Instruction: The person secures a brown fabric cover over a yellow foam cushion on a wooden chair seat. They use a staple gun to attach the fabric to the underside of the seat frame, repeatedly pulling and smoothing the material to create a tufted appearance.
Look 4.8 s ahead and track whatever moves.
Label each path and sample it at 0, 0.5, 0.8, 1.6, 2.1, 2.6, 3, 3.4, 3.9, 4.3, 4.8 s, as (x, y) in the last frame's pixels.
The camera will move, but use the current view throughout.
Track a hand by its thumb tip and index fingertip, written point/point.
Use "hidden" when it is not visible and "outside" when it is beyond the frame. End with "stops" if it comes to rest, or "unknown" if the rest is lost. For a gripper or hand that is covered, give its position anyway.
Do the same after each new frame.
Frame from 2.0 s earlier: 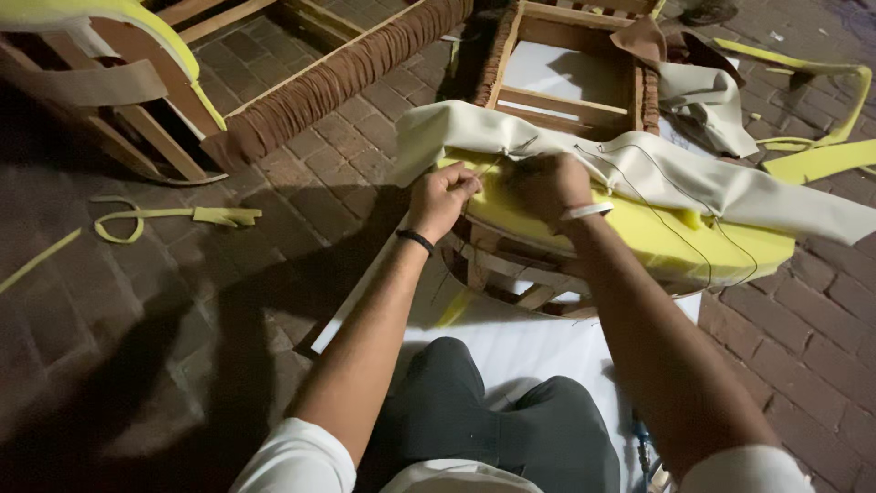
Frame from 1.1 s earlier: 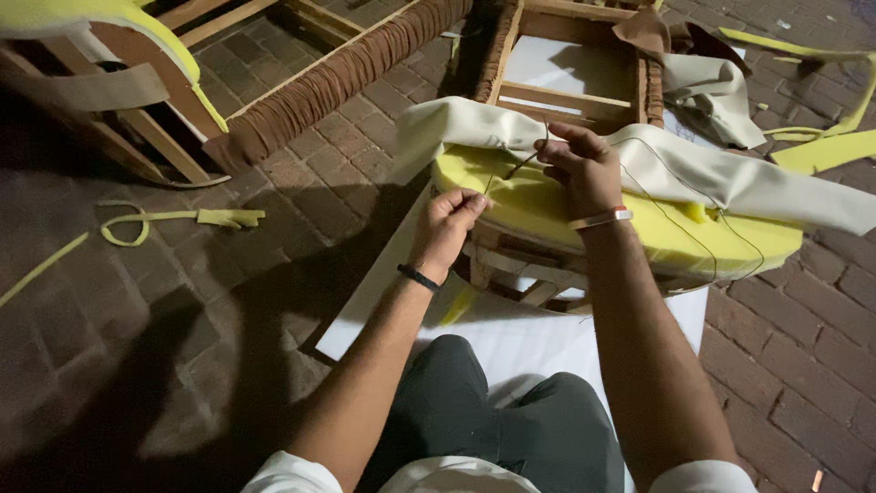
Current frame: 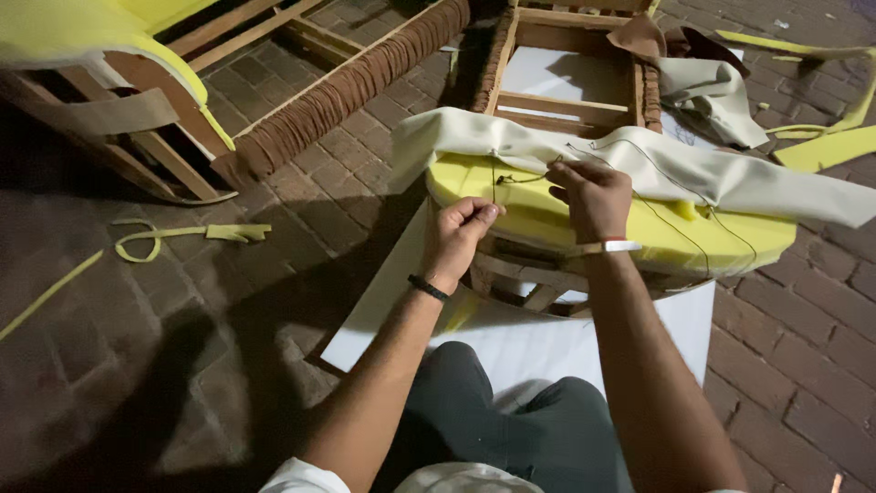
long upholstery needle: (501, 181) (501, 181) (498, 186) (493, 197) (490, 200) (464, 230) (447, 250) (428, 271) (428, 269) (424, 277) (394, 278)
dark tufting thread: (512, 181) (494, 187) (484, 198) (481, 212) stops
left hand: (492, 209)/(499, 212) (475, 218)/(482, 219) (473, 224)/(480, 223) (445, 265)/(443, 268) (434, 266)/(435, 266) (426, 267)/(427, 264) (423, 267)/(425, 269) stops
right hand: (560, 168)/(557, 165) (539, 172)/(530, 182) (483, 199)/(467, 188) (574, 359)/(572, 329) (496, 225)/(501, 210) (498, 220)/(503, 208) (498, 223)/(501, 212) (500, 216)/(504, 207) (493, 220)/(495, 208) (495, 224)/(498, 213) (502, 221)/(506, 208)

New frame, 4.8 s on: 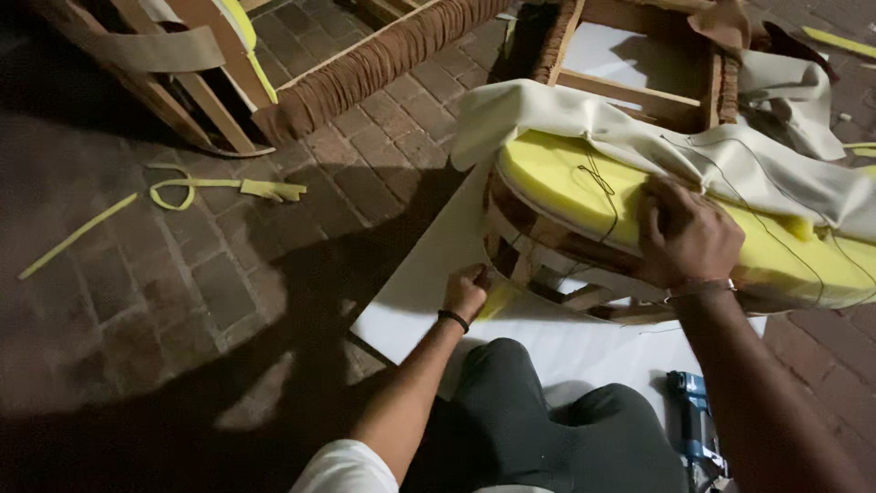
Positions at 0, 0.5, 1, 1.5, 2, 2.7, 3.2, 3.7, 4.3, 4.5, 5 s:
brown fabric cover with cream backing: (684, 151) (684, 151) (684, 151) (684, 151) (684, 151) (661, 181) (664, 198) (699, 169) (664, 210) (660, 207) (655, 208)
long upholstery needle: (436, 268) (395, 265) (354, 263) hidden hidden hidden hidden hidden hidden hidden hidden
left hand: (492, 269)/(494, 268) (391, 375)/(395, 373) (358, 298)/(367, 289) (404, 247)/(398, 241) (376, 232)/(383, 245) (574, 118)/(585, 74) (524, 254)/(525, 240) (657, 220)/(660, 216) (597, 209)/(602, 206) (598, 210)/(606, 204) (596, 216)/(611, 210)
right hand: (652, 202)/(661, 182) (682, 209)/(678, 180) (646, 215)/(646, 192) (640, 219)/(643, 200) (631, 217)/(633, 204) (679, 163)/(673, 163) (701, 324)/(686, 307) (663, 236)/(653, 191) (671, 268)/(662, 227) (679, 255)/(670, 216) (674, 249)/(666, 215)

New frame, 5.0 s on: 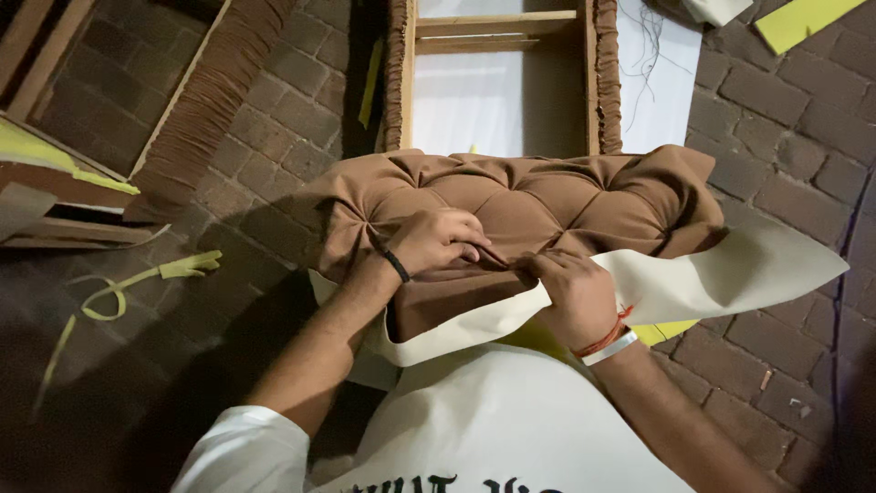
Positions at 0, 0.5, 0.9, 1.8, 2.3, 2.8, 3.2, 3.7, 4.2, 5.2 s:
brown fabric cover with cream backing: (520, 240) (521, 241) (521, 246) (520, 258) (528, 264) (528, 268) (528, 275) (529, 278) (536, 282) (533, 305)
left hand: (473, 251)/(485, 241) (482, 255)/(486, 244) (480, 251)/(484, 247) (529, 288)/(511, 282) (533, 290)/(507, 288) (538, 309)/(508, 300) (526, 304)/(508, 305) (519, 307)/(506, 310) (518, 312)/(507, 312) (481, 355)/(475, 317)
right hand: (538, 295)/(522, 266) (532, 298)/(525, 264) (544, 314)/(528, 282) (551, 356)/(539, 295) (646, 411)/(622, 390) (555, 287)/(534, 273) (553, 284)/(542, 278) (563, 274)/(551, 266) (579, 267)/(566, 241) (521, 350)/(506, 328)

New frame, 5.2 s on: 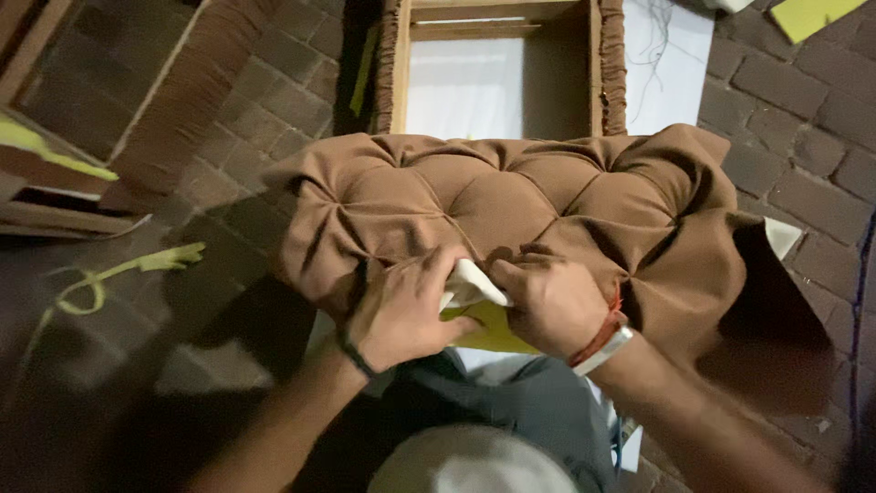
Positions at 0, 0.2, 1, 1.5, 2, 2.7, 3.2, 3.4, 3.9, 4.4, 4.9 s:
brown fabric cover with cream backing: (520, 240) (527, 253) (511, 187) (521, 173) (516, 205) (541, 290) stops
blue pneumatic staple gun: hidden (617, 372) (617, 372) (617, 372) (617, 372) (612, 365) (619, 338) (623, 342) (608, 398) (532, 423) (532, 414)
left hand: (466, 302)/(461, 261) (396, 288)/(408, 279) (482, 303)/(467, 279) (470, 373)/(470, 369) (510, 402)/(497, 399) (521, 398)/(508, 401) (544, 422)/(530, 426) (541, 421)/(526, 425) (549, 381)/(545, 380) (535, 365)/(541, 361) (532, 371)/(541, 353)
right hand: (511, 304)/(496, 279) (530, 301)/(496, 273) (503, 191)/(520, 173) (501, 173)/(518, 157) (508, 231)/(511, 213) (592, 367)/(605, 357) (596, 354)/(619, 345) (608, 352)/(626, 356) (595, 453)/(610, 407) (537, 444)/(535, 423) (536, 436)/(538, 408)

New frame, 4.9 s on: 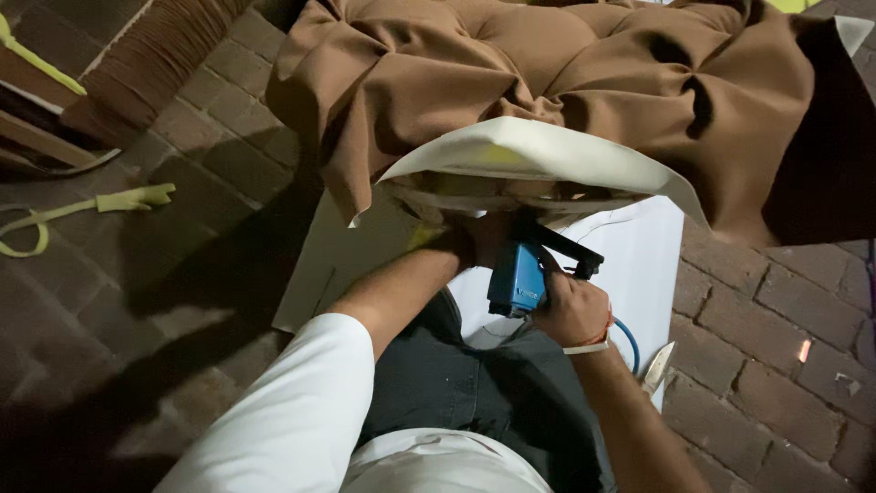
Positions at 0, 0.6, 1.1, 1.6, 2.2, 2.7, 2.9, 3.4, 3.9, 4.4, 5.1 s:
brown fabric cover with cream backing: (554, 85) (554, 85) (554, 85) (554, 85) (553, 78) (562, 129) (545, 167) (558, 176) (554, 182) (543, 177) (533, 205)
blue pneumatic staple gun: (537, 274) (532, 273) (613, 293) (659, 340) outside stops
left hand: (535, 244)/(544, 232) (518, 256)/(527, 248) (531, 281)/(533, 275) (841, 338)/outside outside outside (754, 58)/(767, 47) (778, 91)/(810, 57) (774, 115)/(768, 107) outside/(820, 158) outside/(829, 156)
right hand: (540, 296)/(544, 260) (543, 291)/(544, 261) (609, 317)/(621, 271) (663, 330)/(670, 314) (862, 71)/outside outside outside outside outside outside outside

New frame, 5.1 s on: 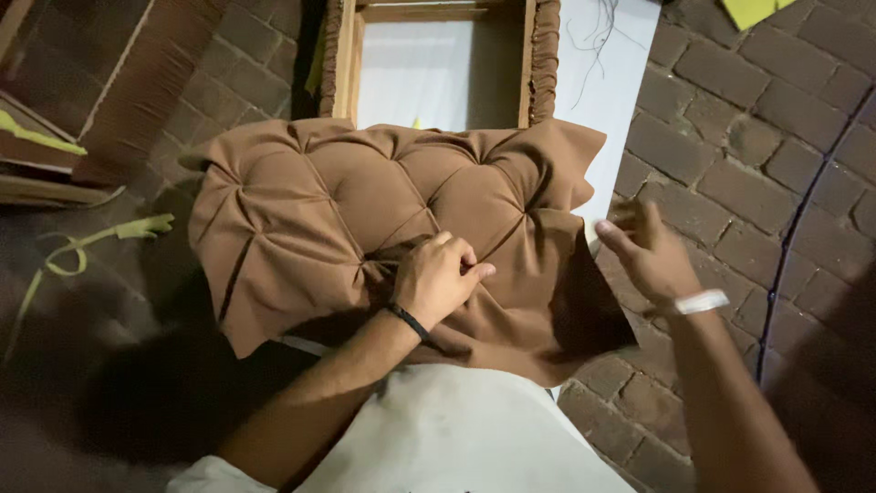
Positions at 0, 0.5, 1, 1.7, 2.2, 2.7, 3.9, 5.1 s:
brown fabric cover with cream backing: (408, 240) (403, 241) (406, 244) (413, 243) (434, 251) (422, 238) (420, 216) (395, 139)
left hand: (491, 267)/(467, 264) (488, 270)/(466, 266) (489, 275)/(474, 271) (468, 300)/(466, 271) (424, 393)/(466, 298) (425, 349)/(444, 306) (455, 278)/(463, 263) (441, 385)/(448, 372)
right hand: (599, 219)/(604, 210) (589, 228)/(593, 219) (547, 242)/(516, 225) (488, 321)/(476, 278) (450, 411)/(475, 301) (494, 336)/(480, 295) (510, 282)/(499, 263) (510, 200)/(506, 169)

